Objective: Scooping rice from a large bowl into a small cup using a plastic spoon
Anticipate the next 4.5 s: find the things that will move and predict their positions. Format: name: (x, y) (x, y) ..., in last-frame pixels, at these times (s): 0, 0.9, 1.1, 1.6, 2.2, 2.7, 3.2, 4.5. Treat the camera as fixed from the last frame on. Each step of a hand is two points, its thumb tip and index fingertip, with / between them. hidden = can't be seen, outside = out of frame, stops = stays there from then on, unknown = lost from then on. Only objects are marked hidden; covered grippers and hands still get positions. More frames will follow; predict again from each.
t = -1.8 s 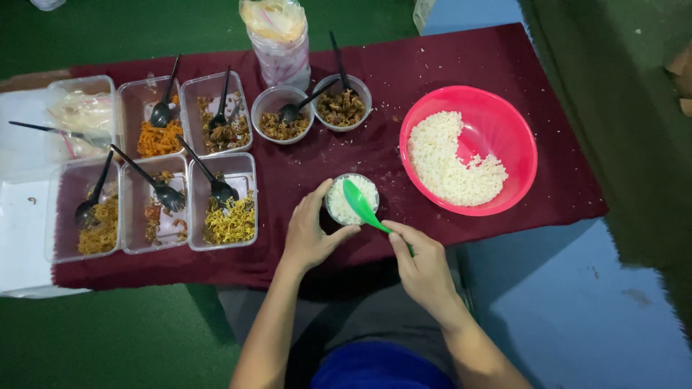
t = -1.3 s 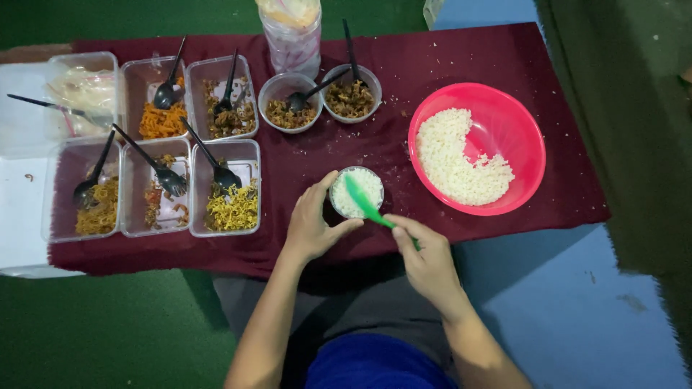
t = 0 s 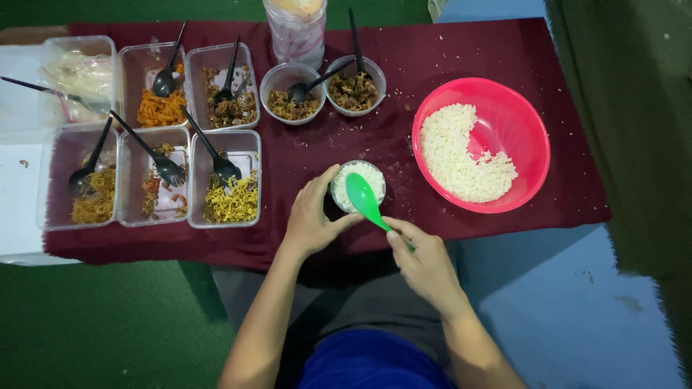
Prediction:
green plastic spoon: (373, 213) (374, 211) (380, 207) (383, 203) (381, 205) (486, 178) (479, 188) (509, 167)
small cup of rice: (358, 187) (359, 187) (359, 187) (361, 187) (361, 184) (359, 186) (357, 186) (384, 161)
left hand: (363, 221)/(338, 165) (363, 222)/(338, 167) (363, 221)/(338, 166) (361, 221)/(338, 167) (360, 221)/(338, 167) (363, 221)/(338, 167) (363, 220)/(338, 165) (398, 192)/(370, 143)
right hand: (395, 234)/(384, 221) (398, 230)/(386, 216) (401, 229)/(389, 216) (406, 221)/(394, 211) (407, 223)/(394, 212) (495, 197)/(495, 186) (484, 209)/(508, 192) (423, 203)/(432, 175)

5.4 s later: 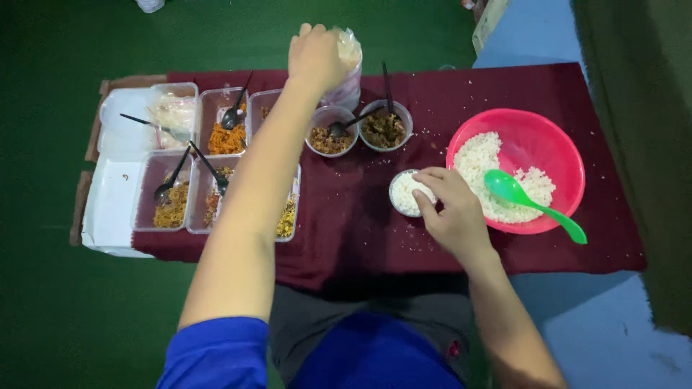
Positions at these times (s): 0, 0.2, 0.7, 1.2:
small clear plastic bag: hidden hidden (359, 255) (346, 263)
left hand: (342, 59)/(333, 47) (332, 55)/(334, 48) (358, 259)/(359, 255) (327, 256)/(331, 256)
right hand: (417, 192)/(414, 176) (420, 196)/(417, 183) (357, 263)/(359, 249) (359, 253)/(363, 272)

